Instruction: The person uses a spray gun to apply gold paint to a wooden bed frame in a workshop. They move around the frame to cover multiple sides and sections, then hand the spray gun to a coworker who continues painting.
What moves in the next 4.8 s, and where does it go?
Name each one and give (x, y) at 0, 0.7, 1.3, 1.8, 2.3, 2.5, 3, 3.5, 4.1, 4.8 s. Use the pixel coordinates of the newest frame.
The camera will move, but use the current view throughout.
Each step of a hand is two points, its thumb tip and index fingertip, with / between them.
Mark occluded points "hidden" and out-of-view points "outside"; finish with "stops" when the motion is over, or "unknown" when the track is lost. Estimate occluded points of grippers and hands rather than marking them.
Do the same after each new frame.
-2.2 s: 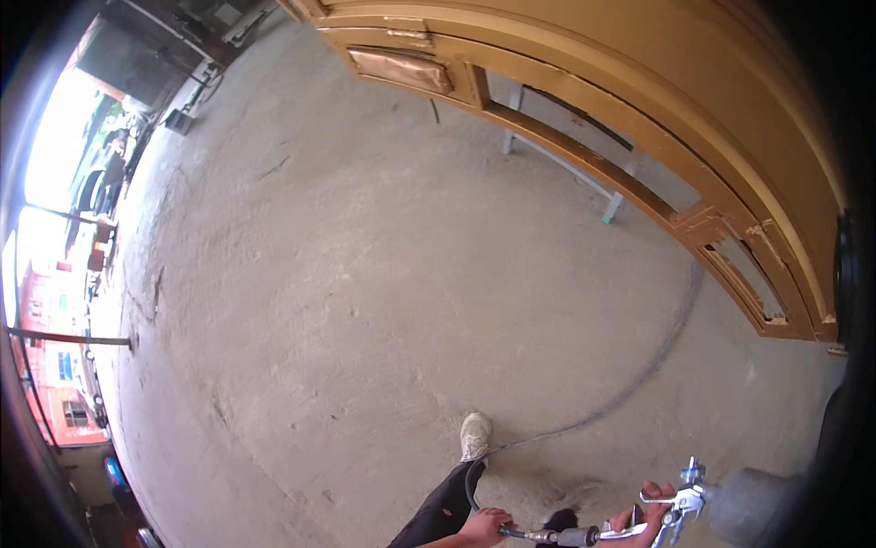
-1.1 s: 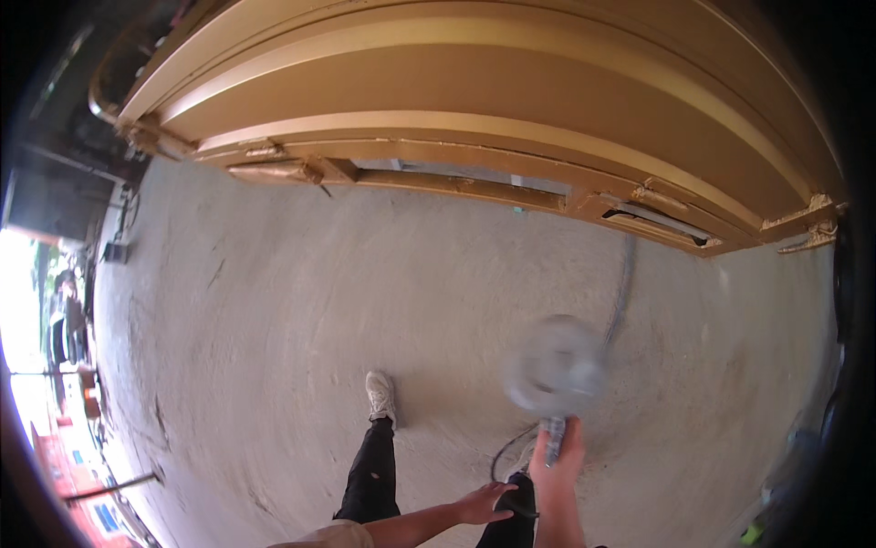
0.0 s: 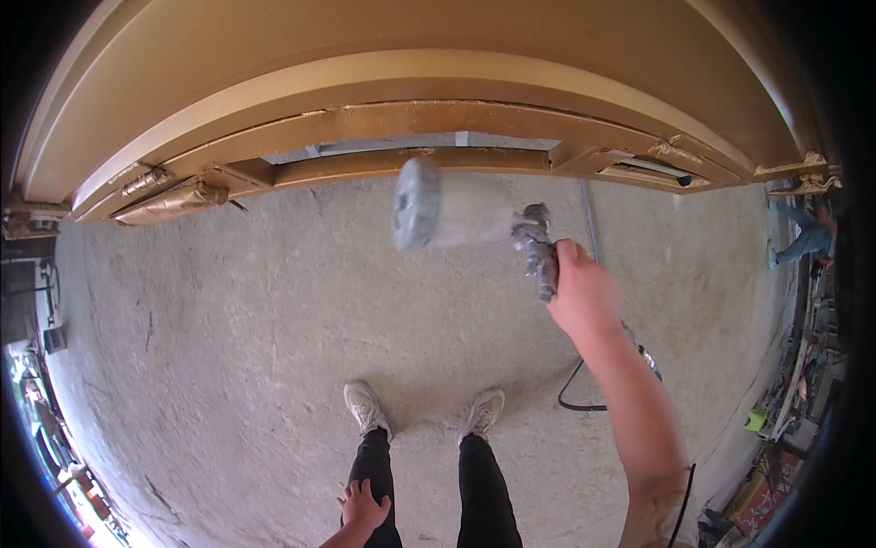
spray gun with paint cup: (500, 219) (357, 277) (323, 284) (368, 243) (306, 355) (433, 359) (509, 429) (517, 435) (440, 426) (388, 318)
air hose: (568, 384) (585, 284) (552, 269) (521, 283) (503, 301) (521, 228) (482, 338) (491, 344) (392, 370) (275, 371)
left hand: (388, 500)/(365, 481) (387, 501)/(366, 484) (381, 500)/(362, 484) (382, 500)/(364, 485) (381, 499)/(361, 478) (394, 509)/(372, 473) (427, 516)/(419, 513) (441, 524)/(436, 525) (344, 501)/(333, 474) (222, 481)/(208, 457)
right hand: (555, 276)/(563, 254) (438, 294)/(437, 274) (395, 292)/(395, 277) (436, 281)/(432, 247) (359, 361)/(347, 333) (395, 399)/(396, 384) (477, 451)/(470, 438) (480, 450)/(476, 443) (394, 431)/(398, 414) (351, 317)/(361, 306)

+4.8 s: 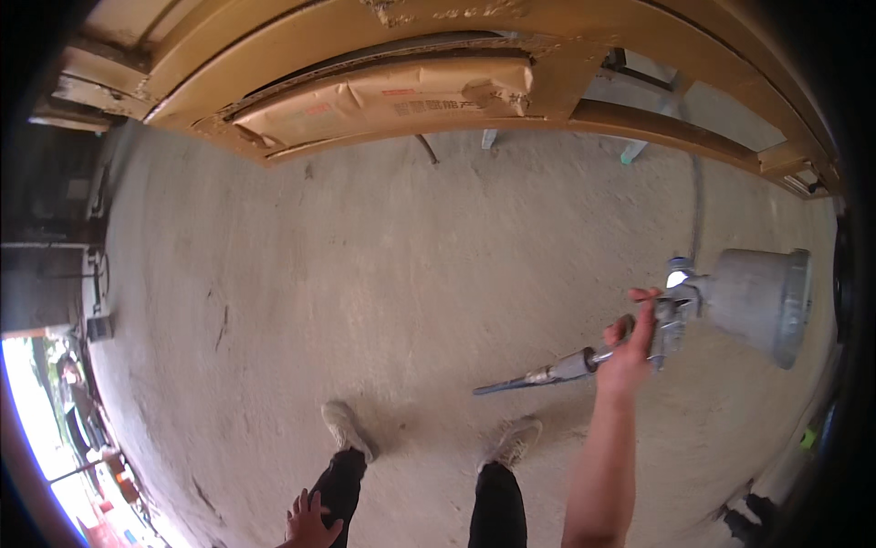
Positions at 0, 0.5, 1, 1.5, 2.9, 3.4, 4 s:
spray gun with paint cup: (698, 301) (492, 246) (509, 227) (575, 283) (539, 440) (624, 485) (728, 527)
air hose: (506, 386) (537, 351) (541, 345) (424, 340) (619, 329) (708, 352) (750, 446)
left hand: (336, 523)/(316, 493) (289, 488)/(275, 466) (289, 494)/(276, 471) (281, 493)/(270, 469) (306, 502)/(292, 480) (325, 537)/(320, 509) outside/(344, 528)
right hand: (649, 304)/(649, 292) (427, 281)/(433, 288) (439, 249)/(442, 266) (524, 265)/(525, 256) (473, 451)/(484, 427) (576, 508)/(575, 486) outside/(688, 546)

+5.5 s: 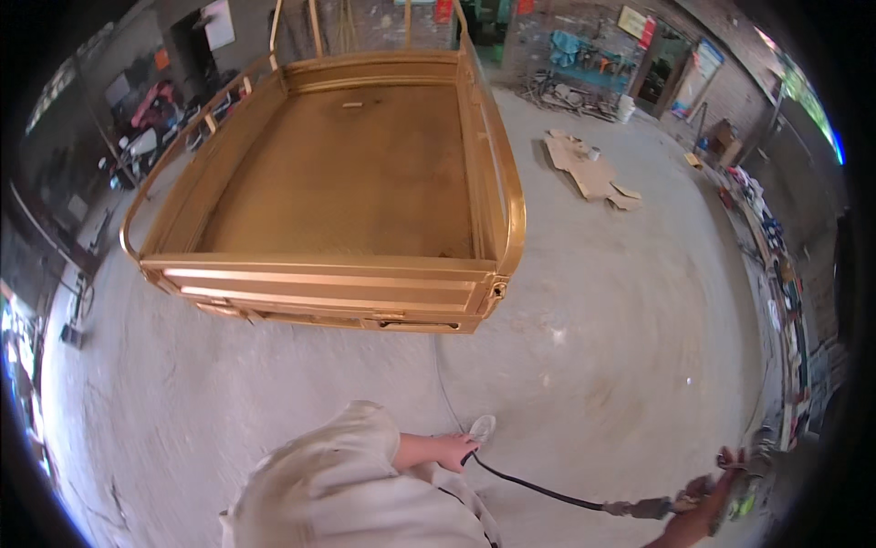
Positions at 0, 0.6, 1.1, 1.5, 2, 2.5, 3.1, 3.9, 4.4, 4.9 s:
spray gun with paint cup: (739, 490) hidden hidden hidden hidden (685, 109) (620, 68) (570, 137) (533, 128) (499, 89)
air hose: (500, 474) (601, 369) (589, 328) (599, 291) (587, 226) (590, 167) (576, 160) (538, 207) (544, 228) (540, 224)
left hand: (473, 463)/(494, 440) (635, 416)/(635, 393) (666, 362)/(646, 377) (658, 277)/(645, 302) (665, 236)/(655, 240) (639, 181)/(632, 182) (607, 146)/(602, 149) (595, 168)/(596, 172) (593, 185)/(596, 191) (590, 184)/(596, 191)

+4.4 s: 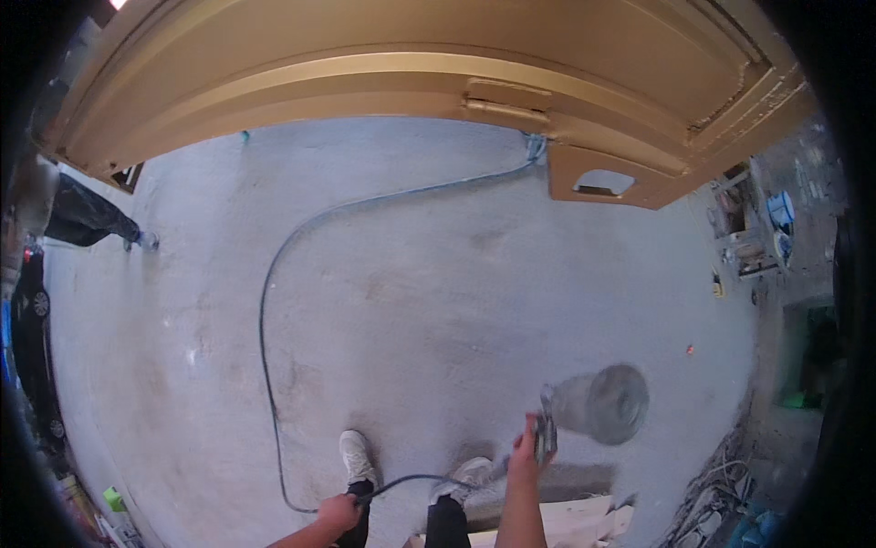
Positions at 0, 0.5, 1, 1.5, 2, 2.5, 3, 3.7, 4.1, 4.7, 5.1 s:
spray gun with paint cup: (572, 408) (684, 237) (678, 247) (612, 371) (687, 458) (557, 432) (329, 475) (321, 463) (401, 473) (615, 477) (634, 383)
air hose: (261, 336) (260, 326) (260, 340) (262, 352) (238, 379) (312, 409) (291, 431) (333, 361) (336, 367) (342, 378) (392, 360)
left hand: (363, 507)/(353, 507) (353, 501)/(341, 504) (350, 501)/(339, 504) (313, 537)/(303, 534) (222, 545)/(216, 544) outside outside (289, 540)/(286, 539) (285, 532)/(280, 532) (303, 526)/(297, 519) (350, 544)/(342, 525)
right hand: (533, 426)/(539, 421) (621, 267)/(616, 278) (613, 265)/(600, 282) (569, 386)/(566, 376) (653, 468)/(648, 465) (526, 485)/(529, 466) (371, 498)/(360, 467) (360, 493)/(357, 465) (426, 505)/(436, 475) (577, 466)/(581, 455) (596, 400)/(592, 397)

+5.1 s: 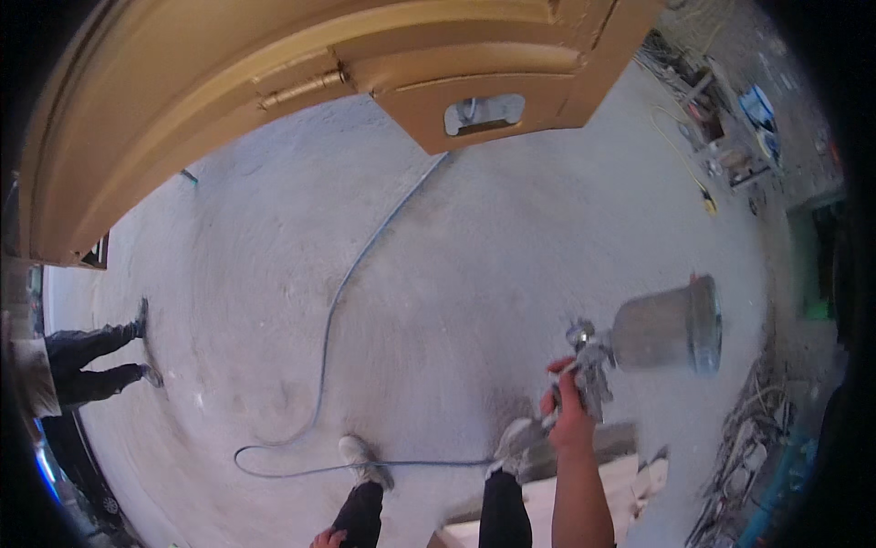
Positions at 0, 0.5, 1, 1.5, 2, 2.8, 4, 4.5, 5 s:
spray gun with paint cup: (613, 345) (607, 334) (526, 221) (580, 183) (616, 250) (363, 517) (212, 428) (214, 427) (235, 424)
air hose: (323, 370) (332, 347) (317, 347) (293, 338) (259, 372) (253, 413) (231, 400) (228, 381) (246, 384)
left hand: outside/(344, 533) outside/(369, 538) outside/(368, 538) outside/(361, 537) outside/(354, 532) outside (243, 505)/(246, 507) (256, 498)/(256, 502) (260, 499)/(262, 503)
right hand: (567, 374)/(564, 369) (559, 342)/(558, 335) (485, 262)/(492, 262) (514, 222)/(512, 238) (537, 273)/(540, 263) (346, 501)/(333, 481) (208, 415)/(220, 409) (223, 431)/(222, 418) (244, 427)/(241, 413)

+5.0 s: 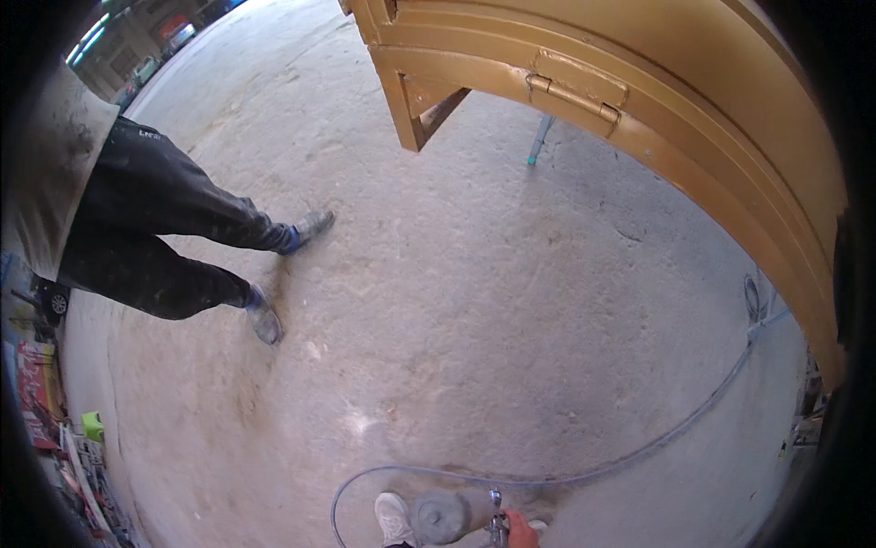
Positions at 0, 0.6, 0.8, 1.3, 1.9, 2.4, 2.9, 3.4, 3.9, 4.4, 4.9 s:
spray gun with paint cup: (476, 515) (688, 462) (684, 460) (658, 287) (699, 268) (423, 241) (472, 151) (423, 172) (398, 384) (402, 414) (443, 521)
air hose: (541, 481) (395, 495) (303, 443) (310, 376) (321, 339) (317, 377) (290, 365) (278, 349) (318, 364) (304, 354) (359, 422)
left hand: outside (337, 544)/(336, 532) (287, 520)/(289, 500) (233, 519)/(233, 491) (231, 509)/(231, 485) (228, 492)/(231, 469) (222, 481)/(225, 461) (222, 480)/(225, 462) (228, 497)/(231, 478) (233, 499)/(231, 477) (241, 524)/(247, 494)
right hand: (502, 527)/(506, 510) (617, 491)/(614, 476) (593, 484)/(594, 468) (573, 300)/(577, 306) (582, 270)/(577, 268) (444, 305)/(469, 272) (482, 241)/(498, 218) (436, 256)/(461, 208) (357, 401)/(365, 400) (356, 418)/(359, 413) (395, 520)/(388, 510)

